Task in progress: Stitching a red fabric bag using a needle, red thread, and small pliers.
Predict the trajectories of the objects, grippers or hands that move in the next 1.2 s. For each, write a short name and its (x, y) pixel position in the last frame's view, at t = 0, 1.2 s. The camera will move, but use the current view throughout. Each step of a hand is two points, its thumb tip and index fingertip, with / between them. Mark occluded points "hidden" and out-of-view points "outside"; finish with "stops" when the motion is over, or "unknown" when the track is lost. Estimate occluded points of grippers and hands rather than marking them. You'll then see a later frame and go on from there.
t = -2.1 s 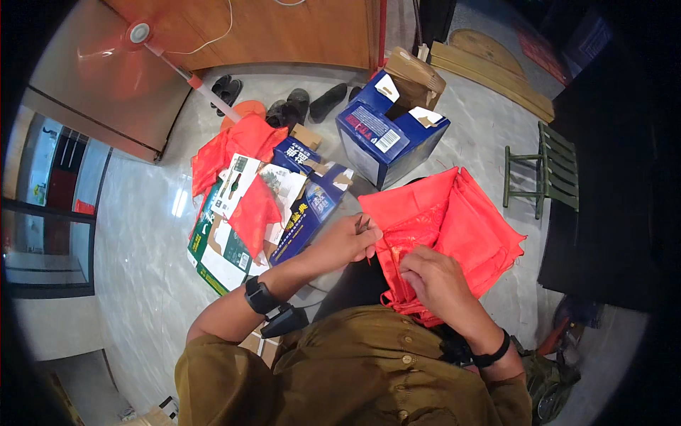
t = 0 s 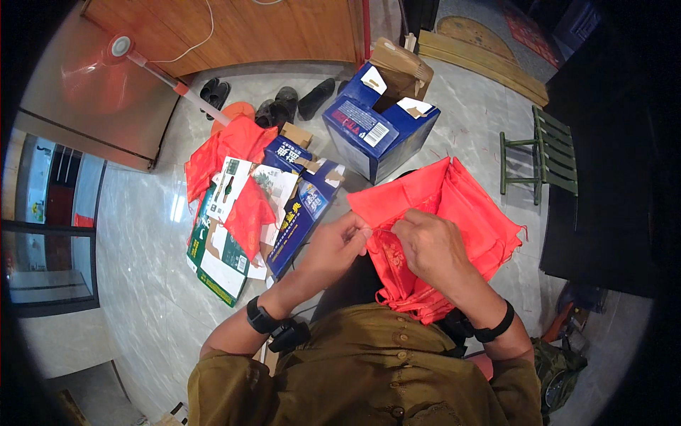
left hand: (371, 231)/(370, 237) (388, 234)/(387, 241)

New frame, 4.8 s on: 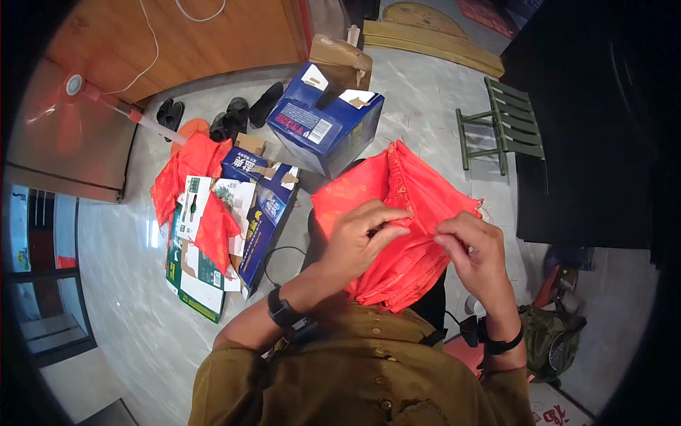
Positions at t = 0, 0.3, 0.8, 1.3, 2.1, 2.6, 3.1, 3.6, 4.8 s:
small metal snips: (375, 230) (374, 229) (375, 225) (375, 227) (371, 221) (362, 215) (358, 211) (359, 210) (360, 218)
metal needle: (429, 235) (422, 224) (419, 221) (419, 222) (414, 222) (410, 215) (407, 213) (406, 211) (402, 210)
left hand: (401, 231)/(405, 215) (406, 227)/(407, 217) (403, 225)/(405, 217) (403, 225)/(405, 216) (399, 225)/(404, 218) (398, 216)/(400, 207) (393, 210)/(392, 202) (394, 210)/(393, 202) (392, 213)/(393, 209)
right hand: (444, 238)/(442, 221) (444, 236)/(437, 222) (440, 234)/(433, 221) (442, 233)/(435, 222) (425, 229)/(420, 225) (421, 222)/(417, 218) (417, 225)/(416, 220) (419, 222)/(418, 220) (409, 215)/(414, 220)

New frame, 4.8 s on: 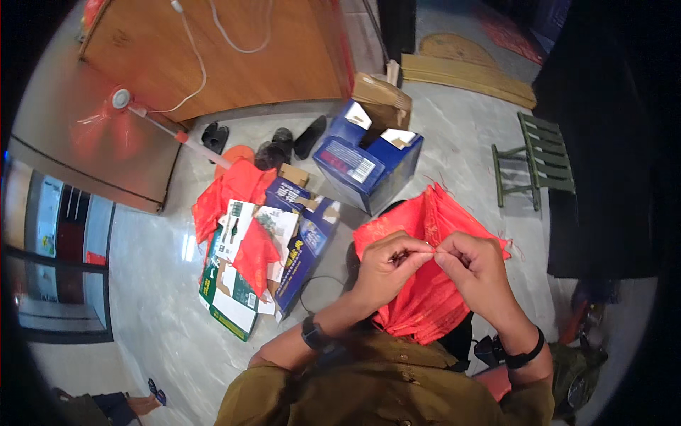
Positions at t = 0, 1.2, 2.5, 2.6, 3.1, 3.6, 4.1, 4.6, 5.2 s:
stack of red fabric bags: (429, 261) (433, 261) (429, 269) (426, 266) (426, 269) (432, 277) (414, 343) (427, 275) (428, 263)
small metal snips: (397, 257) (374, 228) (374, 287) (374, 293) (372, 250) (348, 242) (335, 246) (323, 249) (324, 263)
metal needle: (435, 251) (476, 123) (421, 246) hidden hidden hidden hidden hidden (364, 296)
thick red thread: hidden (453, 164) hidden hidden hidden hidden hidden (466, 220) (362, 310)
left hand: (426, 254)/(427, 249) (399, 233)/(404, 227) (392, 248)/(393, 232) (401, 283)/(408, 265) (402, 245)/(403, 256) (380, 251)/(384, 255) (364, 241)/(372, 237) (348, 268)/(352, 274) (346, 270)/(348, 281)
right hand: (442, 257)/(445, 261) (471, 102)/(472, 114) (430, 250)/(430, 243) (438, 258)/(436, 251) (474, 260)/(471, 257) unknown

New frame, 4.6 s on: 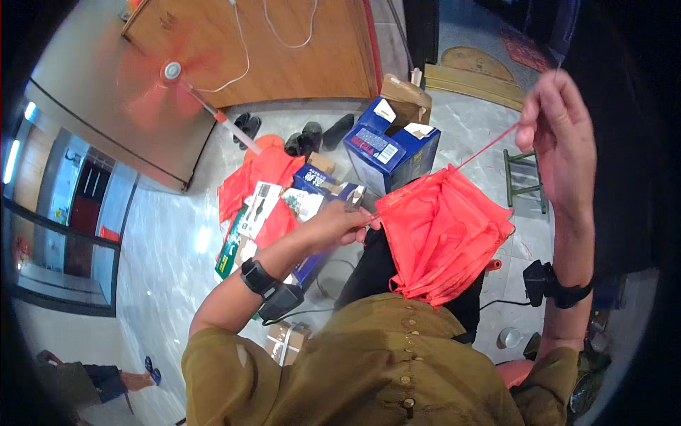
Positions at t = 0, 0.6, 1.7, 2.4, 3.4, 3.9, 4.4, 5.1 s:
stack of red fabric bags: (442, 232) (442, 221) (442, 220) (439, 223) (439, 222) (442, 224) (448, 218) (449, 219)
small metal snips: (354, 202) (353, 216) (354, 220) (353, 227) (358, 222) (376, 213) (434, 257) (473, 286)
thick red thread: (468, 160) (383, 261) (379, 227) (381, 234) (458, 157) (526, 217) (564, 262) (474, 250)
left hand: (374, 219)/(376, 228) (372, 223)/(373, 236) (373, 224)/(373, 233) (372, 231)/(370, 241) (381, 223)/(385, 230) (399, 213)/(402, 218) (451, 257)/(456, 253) (472, 288)/(482, 279)
right hand: (549, 87)/(535, 94) (396, 260)/(401, 251) (387, 237)/(398, 222) (418, 202)/(417, 204) (490, 106)/(482, 116) unknown

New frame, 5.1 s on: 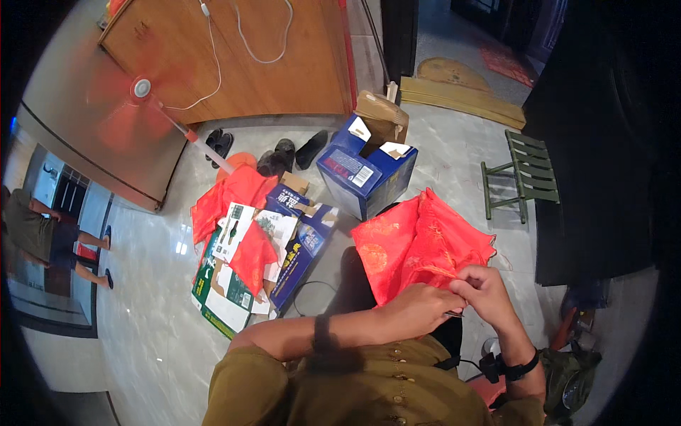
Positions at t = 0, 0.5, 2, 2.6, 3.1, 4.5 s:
small metal snips: (451, 313) hidden (364, 230) (398, 237) (396, 238) (391, 233)
thick red thread: (451, 277) (490, 288) hidden hidden hidden hidden
left hand: (450, 315)/(460, 305) (467, 322)/(474, 313) (382, 229)/(381, 222) (424, 242)/(425, 239) (423, 242)/(421, 239) (419, 239)/(414, 233)
right hand: (455, 280)/(457, 284) (504, 301)/(503, 309) (436, 262)/(436, 254) (446, 253)/(446, 250) (443, 255)/(442, 247) (443, 247)/(442, 245)

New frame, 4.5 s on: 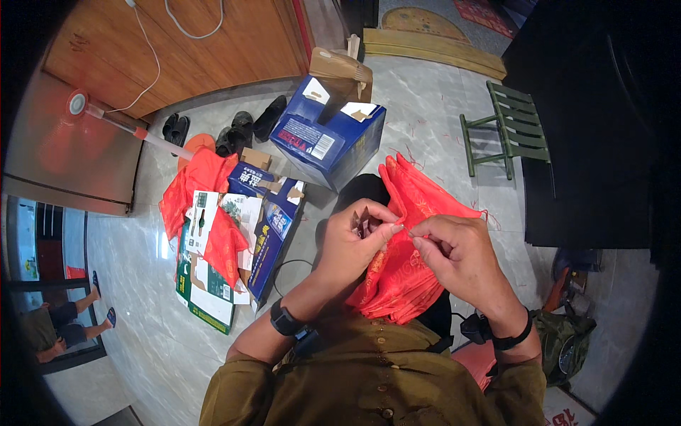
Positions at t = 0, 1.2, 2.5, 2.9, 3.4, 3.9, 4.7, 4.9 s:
stack of red fabric bags: (413, 240) (411, 242) (411, 244) (407, 244) (406, 245) (410, 253) (409, 261) (416, 246)
small metal snips: (361, 222) (364, 229) (332, 201) (331, 206) (341, 212) (361, 219) (332, 226) (324, 227)
metal needle: (406, 230) (395, 222) (466, 64) hidden hidden hidden hidden hidden
left hand: (396, 227)/(389, 220) (395, 229)/(388, 223) (362, 206)/(364, 196) (364, 210)/(366, 201) (373, 217)/(371, 206) (397, 224)/(400, 229) (327, 218)/(334, 229) (346, 243)/(346, 245)
right hand: (424, 242)/(423, 238) (406, 221)/(408, 220) (461, 68)/(456, 75) (392, 226)/(396, 220) (392, 257)/(396, 257) (400, 264)/(402, 259) (241, 252)/(248, 242) (252, 337)/(252, 331)

